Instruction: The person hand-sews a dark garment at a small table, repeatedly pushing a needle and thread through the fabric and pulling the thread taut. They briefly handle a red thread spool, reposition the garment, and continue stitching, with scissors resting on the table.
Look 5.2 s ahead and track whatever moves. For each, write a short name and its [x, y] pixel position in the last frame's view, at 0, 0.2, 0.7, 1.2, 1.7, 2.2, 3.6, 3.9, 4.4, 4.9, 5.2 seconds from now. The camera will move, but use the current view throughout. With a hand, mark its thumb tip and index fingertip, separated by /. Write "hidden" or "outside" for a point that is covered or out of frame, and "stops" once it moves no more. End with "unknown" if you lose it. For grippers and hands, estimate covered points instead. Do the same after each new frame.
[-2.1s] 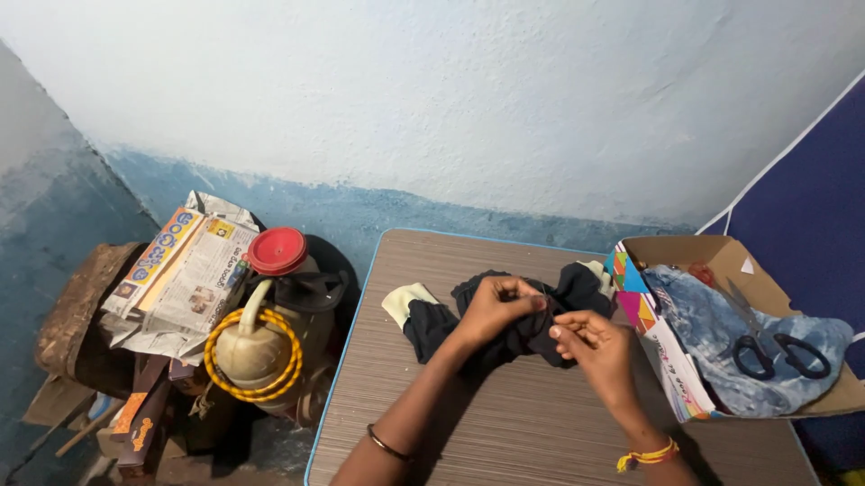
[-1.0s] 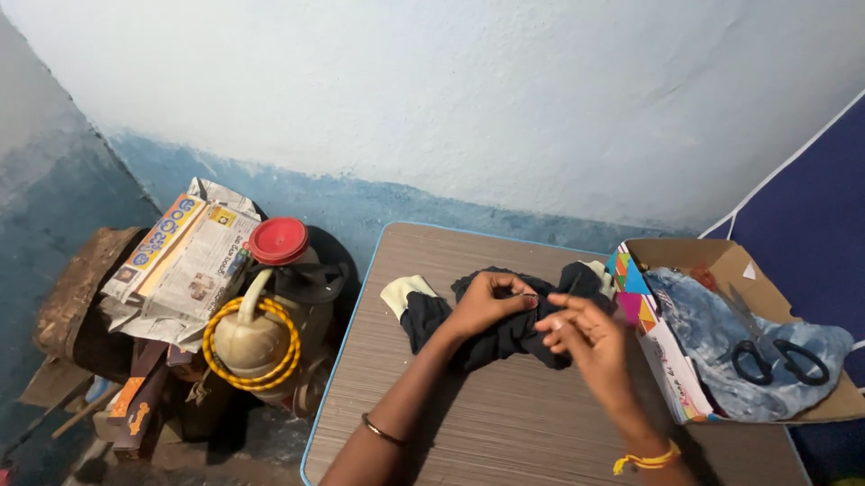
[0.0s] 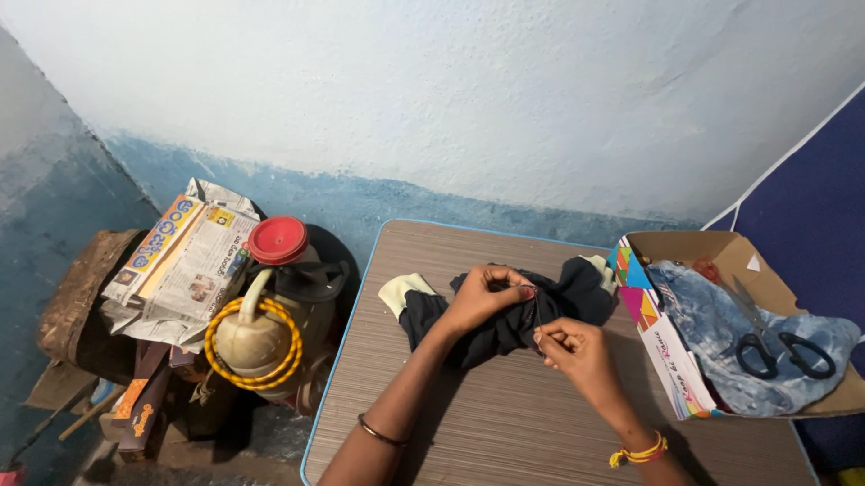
black garment with cream cuffs: [504, 320] [511, 319] [513, 323] [525, 325] [540, 320] [535, 290] [559, 311] [566, 326] [579, 332] [576, 342] [582, 347]
sewing needle with thread: [537, 316] [544, 314] [553, 310] [565, 309] [576, 312] [570, 283] [621, 285] outside [617, 319] [617, 328] [621, 330]
left hand: [526, 292]/[530, 290] [538, 291]/[538, 291] [549, 308]/[548, 308] [555, 295]/[554, 294] [565, 285]/[567, 283] [560, 259]/[561, 259] [607, 310]/[605, 308] [612, 315]/[607, 314] [611, 300]/[609, 299] [612, 308]/[612, 306] [617, 312]/[619, 308]
right hand: [537, 338]/[534, 337] [546, 336]/[542, 336] [557, 329]/[553, 326] [571, 331]/[569, 320] [583, 336]/[581, 330] [573, 305]/[571, 302] [636, 279]/[626, 279] outside/[837, 276] [630, 342]/[619, 330] [621, 354]/[616, 344] [625, 358]/[620, 349]

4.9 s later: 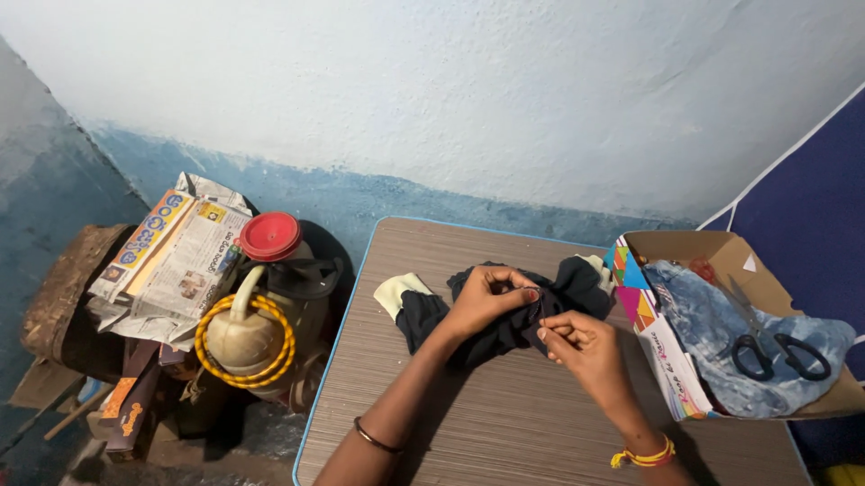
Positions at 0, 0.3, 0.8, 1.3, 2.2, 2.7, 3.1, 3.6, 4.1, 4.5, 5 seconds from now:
black garment with cream cuffs: [501, 323] [505, 327] [486, 316] [490, 311] [474, 305] [481, 300] [486, 297] [488, 296] [501, 296] [493, 290] [494, 294]
sewing needle with thread: [541, 312] [545, 314] [528, 301] [541, 291] [531, 266] [535, 283] [636, 272] [524, 291] [538, 289] stops
left hand: [532, 293]/[534, 292] [535, 297]/[539, 294] [523, 290]/[522, 290] [534, 305]/[531, 308] [515, 299]/[517, 297] [531, 305]/[530, 298] [528, 292]/[526, 292] [518, 269]/[518, 269] [528, 265]/[531, 264] [519, 261]/[522, 260] [527, 265]/[525, 269]
right hand: [542, 334]/[540, 326] [546, 338]/[543, 330] [528, 321]/[526, 319] [543, 315]/[539, 314] [528, 306]/[528, 298] [551, 280]/[547, 275] [630, 285]/[624, 281] [524, 312]/[523, 309] [539, 313]/[540, 314] [531, 308]/[531, 309] [530, 303]/[530, 305]

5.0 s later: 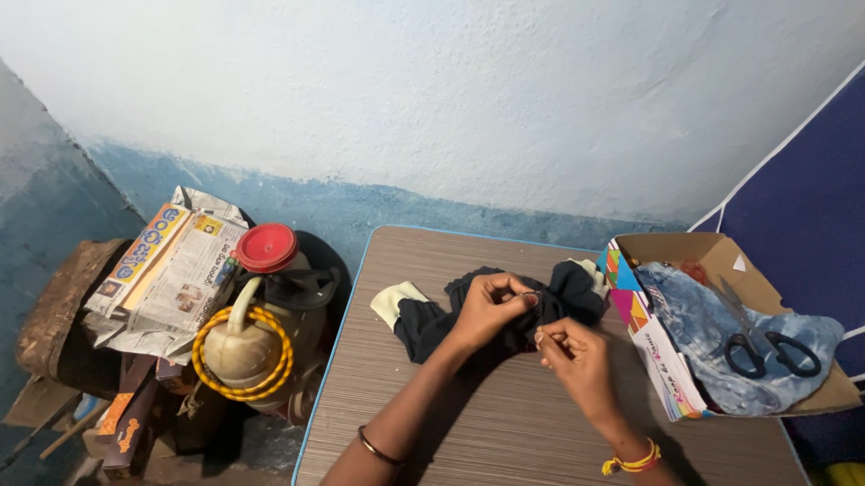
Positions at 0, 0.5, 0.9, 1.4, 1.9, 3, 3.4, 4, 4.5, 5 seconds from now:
black garment with cream cuffs: [497, 328] [492, 328] [488, 329] [492, 327] [500, 331] [511, 331] [512, 322] [519, 320] [535, 316] [550, 313]
sewing needle with thread: [541, 316] [535, 312] [551, 310] [743, 239] [534, 325] [548, 321] [549, 310] [572, 288] [597, 290] [605, 288]
left hand: [531, 295]/[530, 300] [527, 299]/[525, 301] [533, 315]/[527, 315] [539, 327]/[535, 320] [527, 299]/[526, 296] [539, 297]/[542, 297] [545, 294]/[545, 297] [567, 301]/[565, 302] [584, 300]/[574, 293] [599, 297]/[590, 287]
right hand: [538, 337]/[538, 339] [541, 333]/[537, 323] [569, 316]/[563, 311] [708, 259]/[687, 265] [530, 333]/[525, 330] [547, 341]/[546, 342] [551, 329]/[549, 329] [586, 310]/[589, 302] [615, 294]/[618, 288] [618, 290]/[616, 277]

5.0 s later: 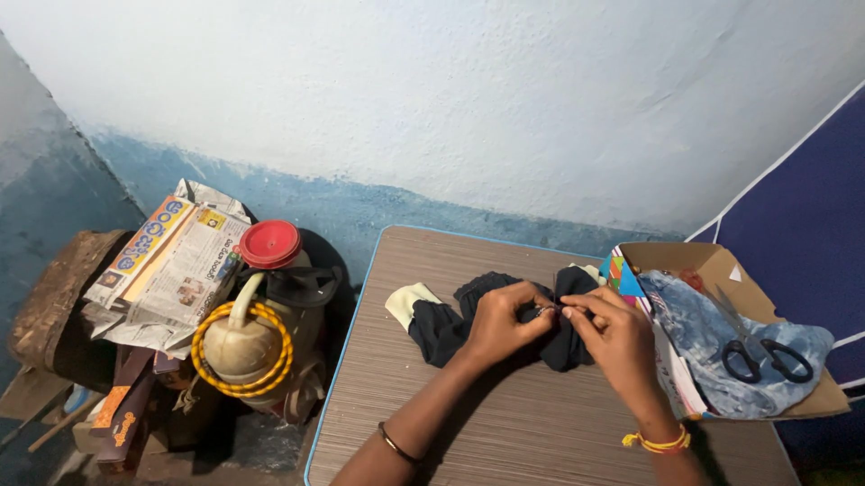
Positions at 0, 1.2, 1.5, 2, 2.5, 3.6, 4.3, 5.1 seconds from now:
black garment with cream cuffs: [506, 325] [522, 322] [520, 320] [539, 331] [537, 324] [531, 323] [530, 315] [531, 315]
sewing needle with thread: [557, 306] [654, 202] [626, 246] [594, 295] [566, 324] [570, 316] [584, 307] [568, 311]
left hand: [551, 314]/[544, 304] [567, 313]/[562, 308] [565, 309]/[561, 305] [562, 296]/[564, 302] [559, 293]/[564, 303] [570, 311]/[569, 313] [576, 309]/[575, 306] [555, 295]/[558, 297]
right hand: [568, 309]/[567, 297] [640, 228]/[627, 224] [528, 326]/[506, 309] [582, 330]/[582, 317] [568, 346]/[566, 343] [574, 337]/[569, 333] [595, 307]/[590, 309] [668, 306]/[657, 298]

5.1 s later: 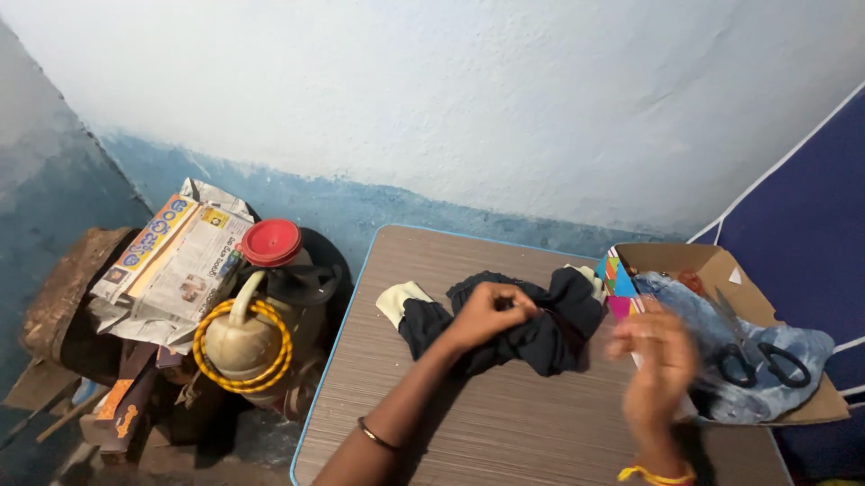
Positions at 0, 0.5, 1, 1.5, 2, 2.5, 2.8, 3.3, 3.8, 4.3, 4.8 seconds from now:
black garment with cream cuffs: [503, 331] [495, 329] [491, 330] [500, 327] [500, 322] [503, 319] [499, 320] [503, 317] [508, 320] [512, 314] [520, 323]
sewing needle with thread: [543, 328] [531, 331] [530, 329] [537, 323] [557, 307] [560, 294] [559, 308] [547, 321] [567, 305] [557, 297] [570, 299]
left hand: [528, 311]/[532, 312] [514, 302]/[517, 308] [517, 305]/[516, 313] [531, 304]/[528, 311] [549, 320]/[549, 325] [551, 316]/[550, 319] [542, 310]/[541, 312] [548, 306]/[541, 300] [564, 319]/[559, 309] [563, 307]/[555, 303] [552, 293]/[554, 296]
right hand: [641, 327]/[631, 318] [535, 350]/[533, 345] [532, 350]/[532, 346] [537, 343]/[537, 342] [556, 336]/[552, 333] [557, 331]/[550, 328] [574, 319]/[578, 304] [548, 333]/[549, 333] [575, 296]/[571, 290] [570, 308]/[557, 294] [566, 326]/[566, 313]

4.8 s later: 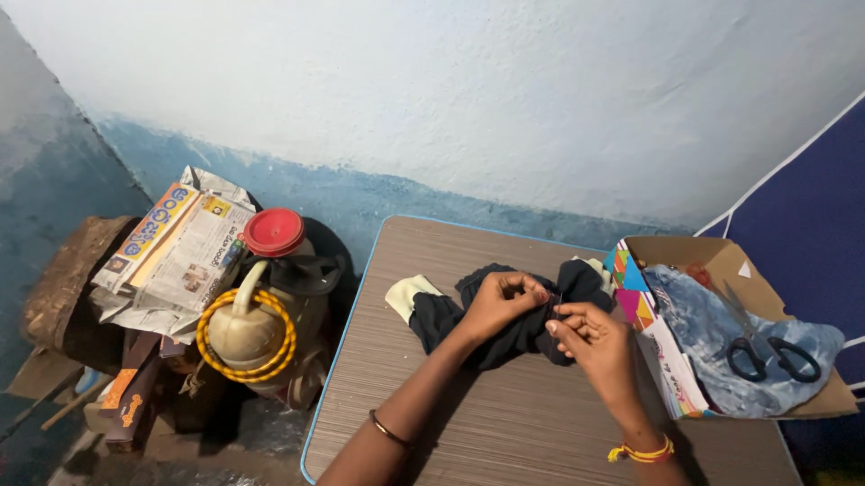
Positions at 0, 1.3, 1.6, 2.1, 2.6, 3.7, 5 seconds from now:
black garment with cream cuffs: [508, 324] [504, 318] [508, 318] [508, 317] [518, 316] [522, 326] [527, 328]
sewing needle with thread: [560, 300] [553, 304] [542, 301] [577, 294] [667, 310] [561, 321] [558, 318]
left hand: [541, 294]/[543, 297] [545, 307]/[544, 309] [531, 282]/[532, 285] [551, 313]/[550, 312] [553, 324]/[548, 318] [558, 304]/[553, 309] [553, 300]/[551, 305]
right hand: [554, 327]/[555, 314] [554, 324]/[552, 323] [548, 324]/[542, 317] [585, 303]/[580, 298] [697, 325]/[682, 318] [565, 339]/[562, 333] [567, 342]/[558, 333]

